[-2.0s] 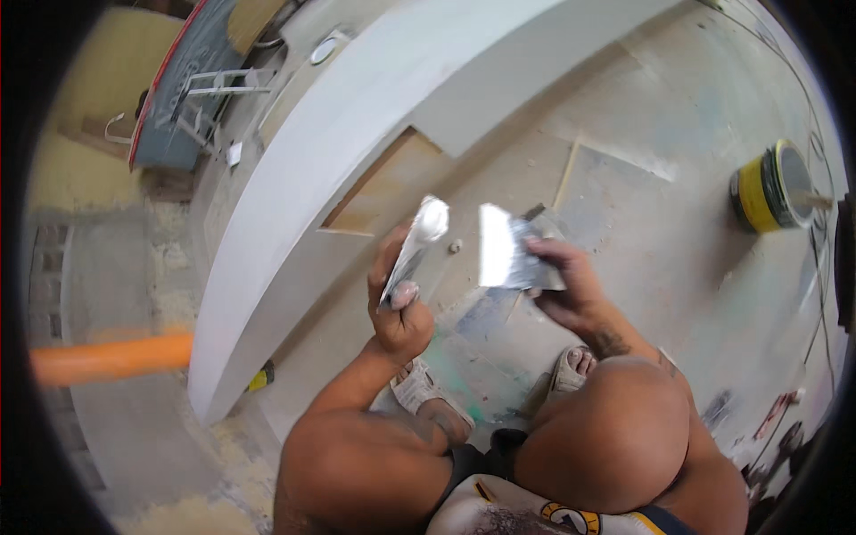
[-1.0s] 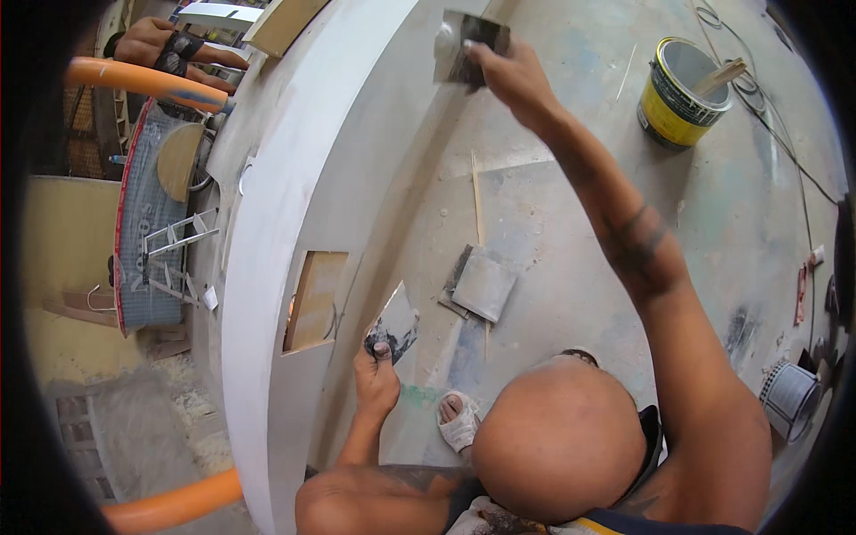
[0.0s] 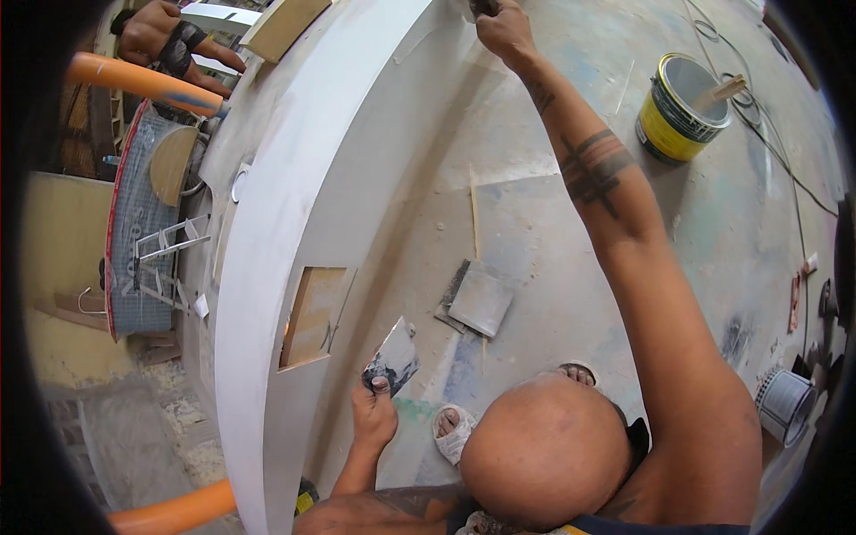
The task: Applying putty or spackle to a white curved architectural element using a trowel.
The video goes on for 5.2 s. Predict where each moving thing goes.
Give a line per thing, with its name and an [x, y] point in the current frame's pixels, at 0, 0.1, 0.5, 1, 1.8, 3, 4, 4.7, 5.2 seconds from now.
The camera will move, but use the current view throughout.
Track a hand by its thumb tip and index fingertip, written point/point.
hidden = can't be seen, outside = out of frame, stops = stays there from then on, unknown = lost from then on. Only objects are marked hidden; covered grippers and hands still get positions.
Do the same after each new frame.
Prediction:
metal putty scraper with black stains: [392, 357] [389, 359] [386, 361] [384, 361] [388, 366] [404, 360] [404, 362] [381, 370] [378, 402]
shiny metal putty scraper: [479, 7] [475, 8] [447, 28] [409, 93] [348, 203] [371, 289] [314, 270] [375, 216] [360, 342]
left hand: [382, 374]/[389, 359] [378, 377]/[386, 363] [374, 378]/[381, 363] [371, 378]/[380, 364] [374, 375]/[387, 369] [367, 360]/[377, 344] [374, 353]/[385, 333] [351, 359]/[367, 338] [348, 371]/[363, 357]
right hand: [483, 5]/outside [478, 11]/outside [455, 40]/[443, 18] [424, 101]/[406, 77] [375, 222]/[341, 190] [405, 296]/[362, 289] [352, 268]/[312, 264] [411, 236]/[360, 232] [404, 357]/[358, 376]

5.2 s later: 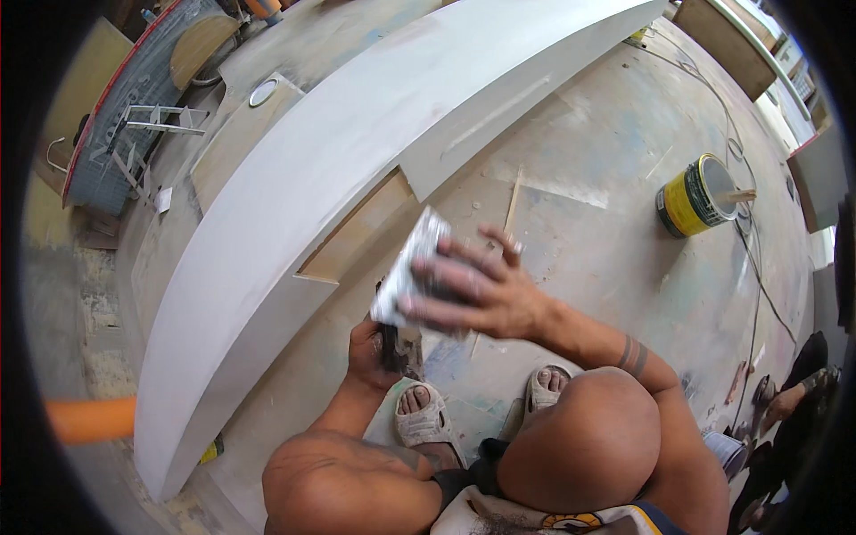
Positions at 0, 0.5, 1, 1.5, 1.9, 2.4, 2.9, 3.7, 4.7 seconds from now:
metal putty scraper with black stains: [401, 348] [433, 282] [446, 295] [419, 298] [401, 305] [398, 307] [392, 312] [386, 320] [463, 290]
shiny metal putty scraper: [415, 272] [512, 262] [588, 112] [589, 60] [597, 57] [552, 75] [488, 124] [412, 203] [527, 270]
left hand: [373, 303]/[404, 291] [421, 292]/[425, 258] [440, 311]/[448, 281] [407, 305]/[407, 299] [388, 312]/[390, 311] [386, 314]/[388, 317] [379, 320]/[383, 312] [373, 325]/[379, 323] [436, 274]/[450, 261]
right hand: [448, 304]/[408, 305] [525, 259]/[513, 255] [586, 119]/[575, 111] [593, 75]/[587, 56] [592, 71]/[587, 54] [552, 88]/[553, 74] [498, 147]/[499, 113] [426, 225]/[419, 189] [541, 291]/[528, 262]

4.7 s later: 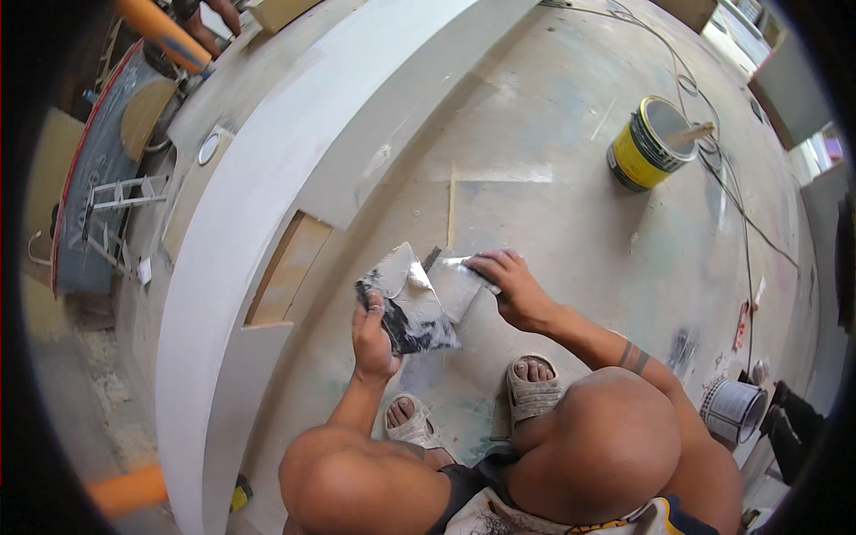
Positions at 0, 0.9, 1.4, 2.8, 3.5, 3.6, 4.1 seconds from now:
metal putty scraper with black stains: [408, 304] [385, 326] [374, 330] [362, 342] [351, 323] [384, 339] [382, 352]
shiny metal putty scraper: [471, 269] [500, 39] [513, 43] [376, 200] [375, 337] [398, 294] [520, 52]
left hand: [377, 295]/[390, 279] [373, 338]/[373, 318] [366, 346]/[360, 326] [341, 345]/[351, 339] [348, 330]/[367, 314] [359, 319]/[378, 303] [352, 332]/[375, 310]
right hand: [491, 285]/[469, 261] [503, 53]/[500, 36] [512, 57]/[507, 38] [392, 217]/[377, 186] [407, 340]/[364, 336] [422, 320]/[387, 307] [515, 57]/[516, 52]

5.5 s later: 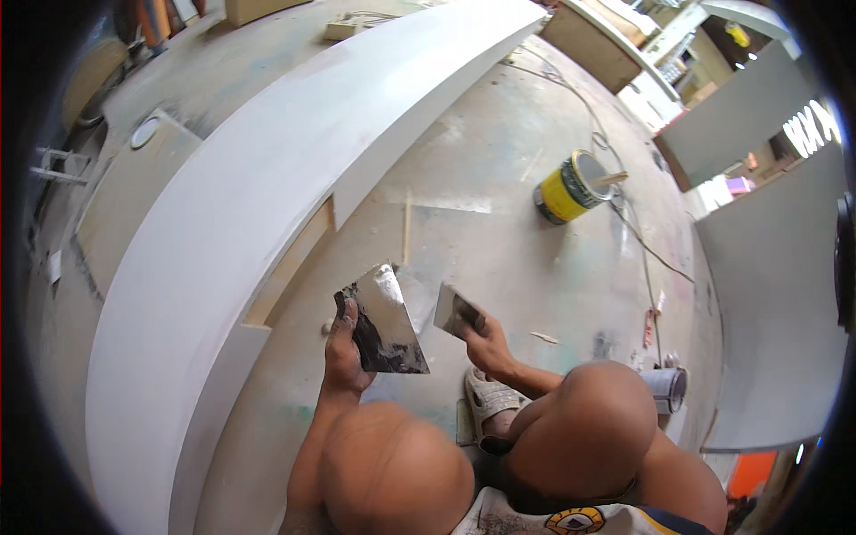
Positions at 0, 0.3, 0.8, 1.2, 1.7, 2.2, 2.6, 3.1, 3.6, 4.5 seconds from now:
metal putty scraper with black stains: [383, 321] [414, 293] [402, 299] [372, 322] [481, 216] [540, 126] [532, 126] [509, 157] [508, 170] [518, 142]
shiny metal putty scraper: [457, 312] [532, 266] [499, 236] [548, 221] [537, 142] [572, 103] [575, 142] [527, 142] [525, 118] [519, 151]
yellow and green putty can with stick: [572, 189] [572, 189] [572, 189] [576, 188] [580, 139] [582, 153] stops
left hand: [348, 302]/[371, 288] [384, 271]/[400, 263] [379, 276]/[394, 268] [357, 294]/[366, 298] [471, 192]/[460, 204] [531, 111]/[531, 116] [519, 115]/[525, 115] [504, 143]/[500, 144] [504, 162]/[495, 161] [516, 158]/[524, 136]
right hand: [458, 318]/[453, 303] [535, 272]/[531, 262] [504, 231]/[494, 230] [542, 221]/[542, 212] [544, 143]/[536, 138] [582, 101]/[577, 109] [579, 141]/[578, 145] [530, 139]/[530, 144] [534, 116]/[531, 121] [521, 142]/[516, 146]

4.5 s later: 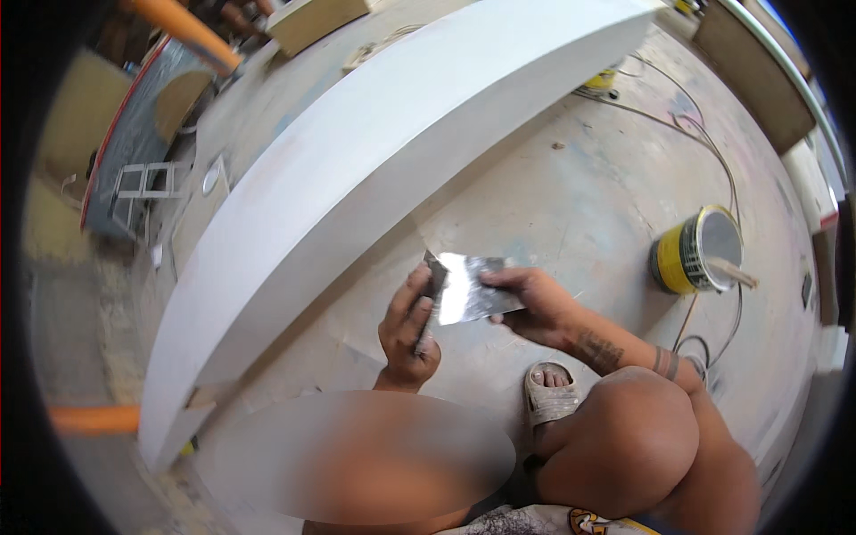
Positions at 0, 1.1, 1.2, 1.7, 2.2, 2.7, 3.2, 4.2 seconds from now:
metal putty scraper with black stains: [431, 294] [396, 321] [391, 329] [361, 357] [356, 367] [357, 376] [352, 386] [390, 328]
shiny metal putty scraper: [476, 288] [592, 51] [613, 52] [589, 56] [537, 76] [486, 115] [400, 178] [458, 286]
left hand: [424, 319]/[430, 292] [389, 334]/[388, 314] [381, 344]/[382, 323] [346, 366]/[351, 360] [343, 375]/[350, 369] [346, 384]/[352, 376] [339, 393]/[348, 385] [361, 329]/[368, 304]
right hand: [489, 269]/[479, 274] [590, 58]/[592, 44] [610, 58]/[611, 45] [593, 75]/[588, 49] [541, 90]/[542, 72] [490, 130]/[489, 102] [414, 199]/[400, 158] [481, 315]/[448, 298]

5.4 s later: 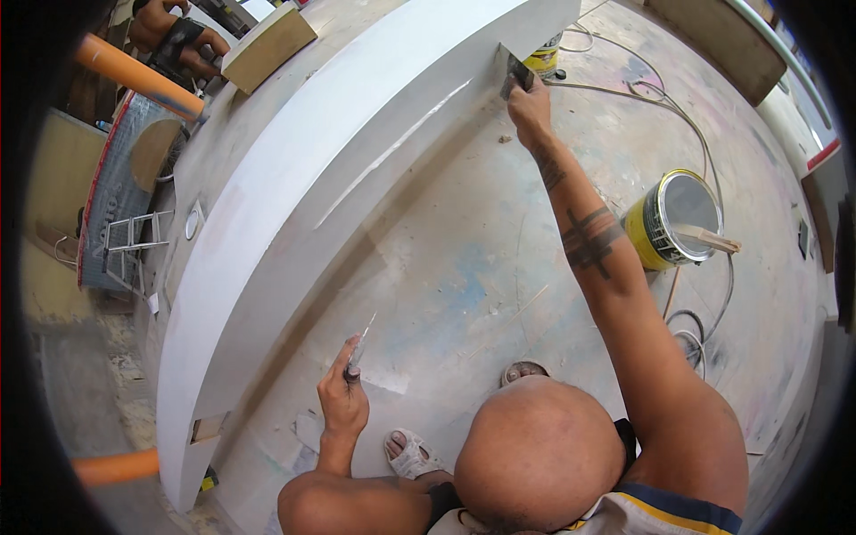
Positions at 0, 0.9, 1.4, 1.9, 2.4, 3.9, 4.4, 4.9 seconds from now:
metal putty scraper with black stains: [361, 346] [359, 354] [351, 362] [327, 384] [335, 384] [335, 385] [332, 393] [316, 409]
shiny metal putty scraper: [515, 72] [410, 120] [346, 189] [286, 271] [285, 352] [410, 119] [312, 243] [273, 372]
left hand: [350, 371]/[355, 338] [349, 372]/[354, 347] [346, 384]/[344, 354] [324, 394]/[320, 374] [309, 378]/[320, 364] [306, 378]/[321, 357] [300, 385]/[314, 363] [293, 407]/[299, 388]
right hand: [511, 76]/[508, 69] [414, 133]/[414, 111] [362, 213]/[344, 179] [307, 286]/[277, 256] [323, 356]/[274, 353] [420, 133]/[412, 104] [334, 253]/[298, 229] [305, 374]/[268, 370]

